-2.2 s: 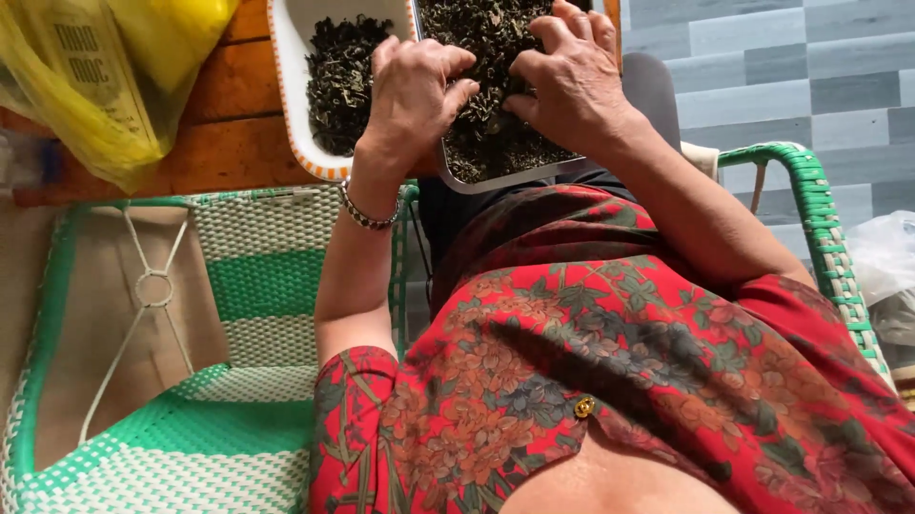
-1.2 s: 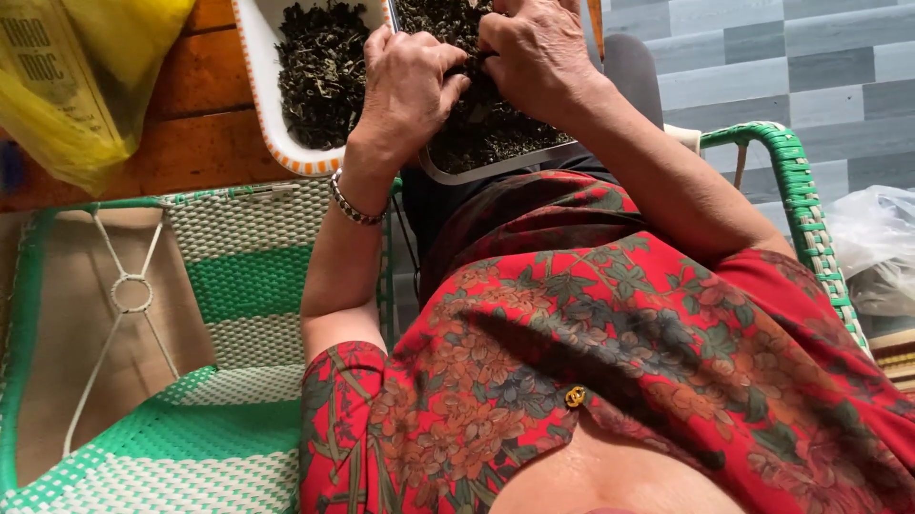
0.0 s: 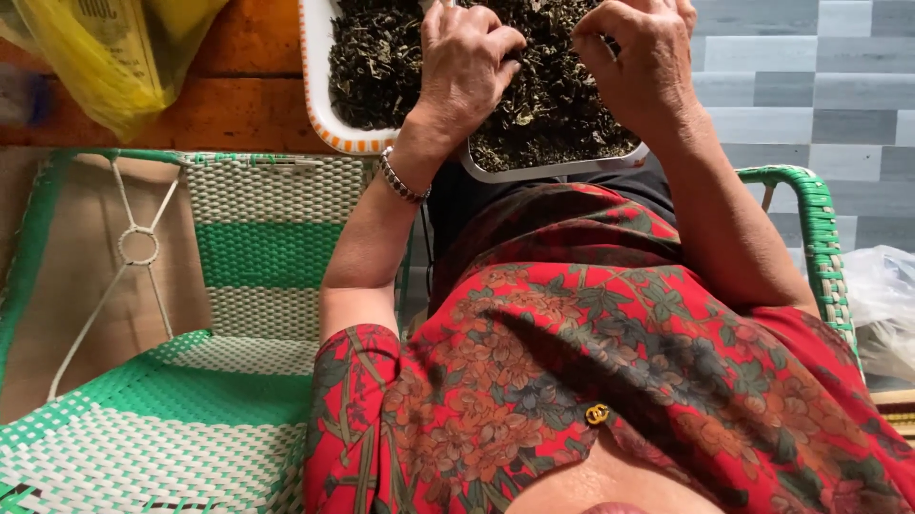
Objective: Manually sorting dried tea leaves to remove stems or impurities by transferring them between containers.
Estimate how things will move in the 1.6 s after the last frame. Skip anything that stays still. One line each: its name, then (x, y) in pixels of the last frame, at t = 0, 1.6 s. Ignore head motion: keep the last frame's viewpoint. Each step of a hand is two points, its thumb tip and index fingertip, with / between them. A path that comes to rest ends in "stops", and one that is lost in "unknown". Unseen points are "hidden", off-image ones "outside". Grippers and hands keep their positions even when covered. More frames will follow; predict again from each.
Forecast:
left hand: (521, 61)/(521, 42) (495, 67)/(490, 83)
right hand: (580, 34)/(579, 39) (526, 116)/(516, 105)

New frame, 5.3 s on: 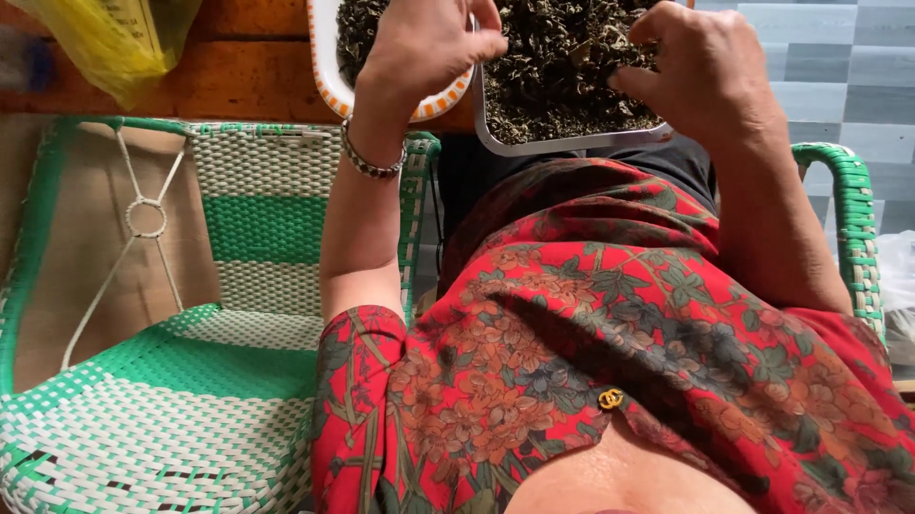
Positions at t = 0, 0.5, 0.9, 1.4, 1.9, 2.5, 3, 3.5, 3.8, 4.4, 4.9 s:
left hand: (504, 48)/(495, 42) (545, 68)/(536, 47) (555, 49)/(546, 54) (561, 58)/(553, 58) (560, 52)/(552, 48) (553, 42)/(545, 37) (595, 25)/(568, 60) (520, 9)/(542, 8) outside/(573, 15) outside (559, 36)/(557, 30)
right hand: (616, 76)/(635, 37) (591, 50)/(602, 40) unknown

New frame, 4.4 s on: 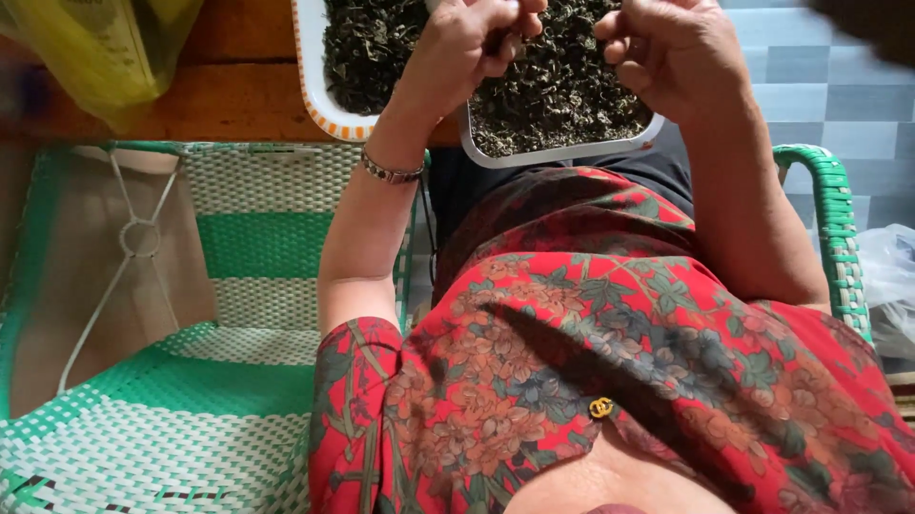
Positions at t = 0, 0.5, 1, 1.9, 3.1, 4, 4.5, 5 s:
left hand: (514, 15)/(543, 17) (539, 51)/(537, 45) (540, 69)/(538, 54) (543, 51)/(526, 59) outside/(499, 36) outside/(509, 26) (497, 21)/(509, 30) (528, 94)/(531, 89)
right hand: (624, 19)/(629, 21) (556, 48)/(554, 50) (553, 61)/(554, 62) (585, 25)/(590, 37) (589, 24)/(582, 34) (562, 49)/(554, 45) (552, 61)/(545, 55) (606, 31)/(610, 39)

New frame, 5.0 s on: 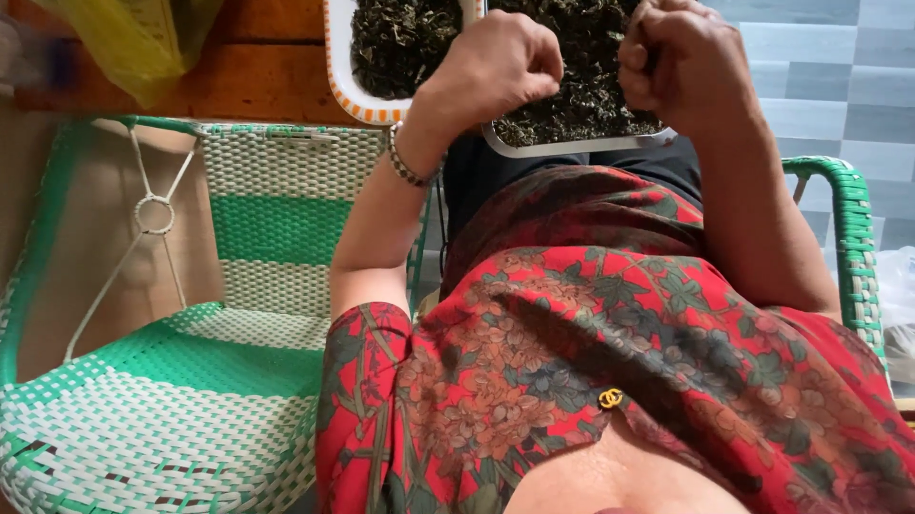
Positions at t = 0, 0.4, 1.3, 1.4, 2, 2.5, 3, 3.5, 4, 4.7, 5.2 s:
left hand: (556, 89)/(560, 84) (546, 88)/(555, 81) (556, 68)/(551, 63) (555, 69)/(551, 64) (551, 42)/(549, 42) (546, 36)/(543, 31) stops
right hand: (642, 28)/(645, 37) (680, 33)/(680, 15) (593, 76)/(601, 61) (600, 72)/(601, 65) (621, 27)/(613, 14) (626, 38)/(615, 45) (598, 20)/(591, 15) (604, 20)/(621, 33) (659, 5)/(647, 20) outside unknown

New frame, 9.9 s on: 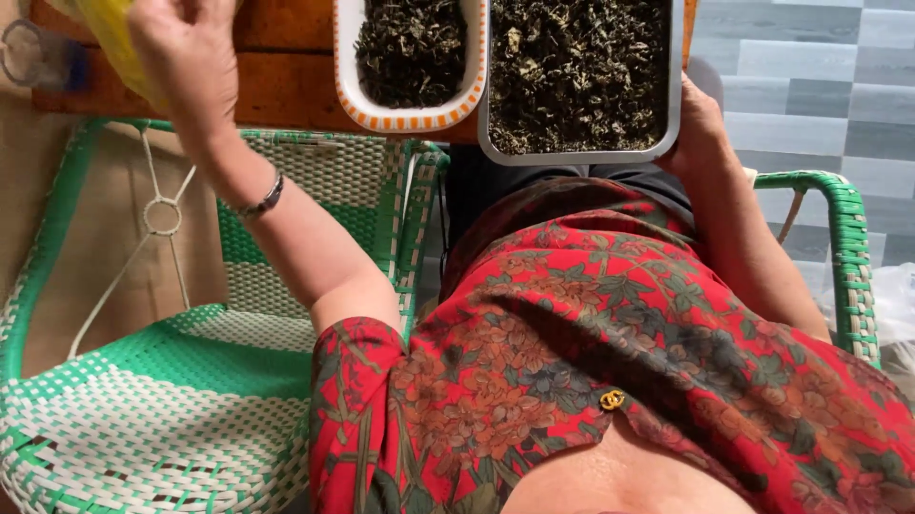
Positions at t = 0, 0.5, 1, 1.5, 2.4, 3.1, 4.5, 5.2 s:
gray metal tray of dried tea leaves: (583, 40) (585, 34) (582, 26) (585, 2) outside (608, 6) (584, 1) (584, 1)
left hand: outside/(183, 35) outside outside/(336, 3) outside outside outside outside outside
right hand: (655, 71)/(643, 79) (654, 79)/(651, 84) (656, 93)/(651, 103) (679, 66)/(658, 86) (679, 110)/(677, 123) (668, 116)/(657, 117) outside (656, 10)/outside

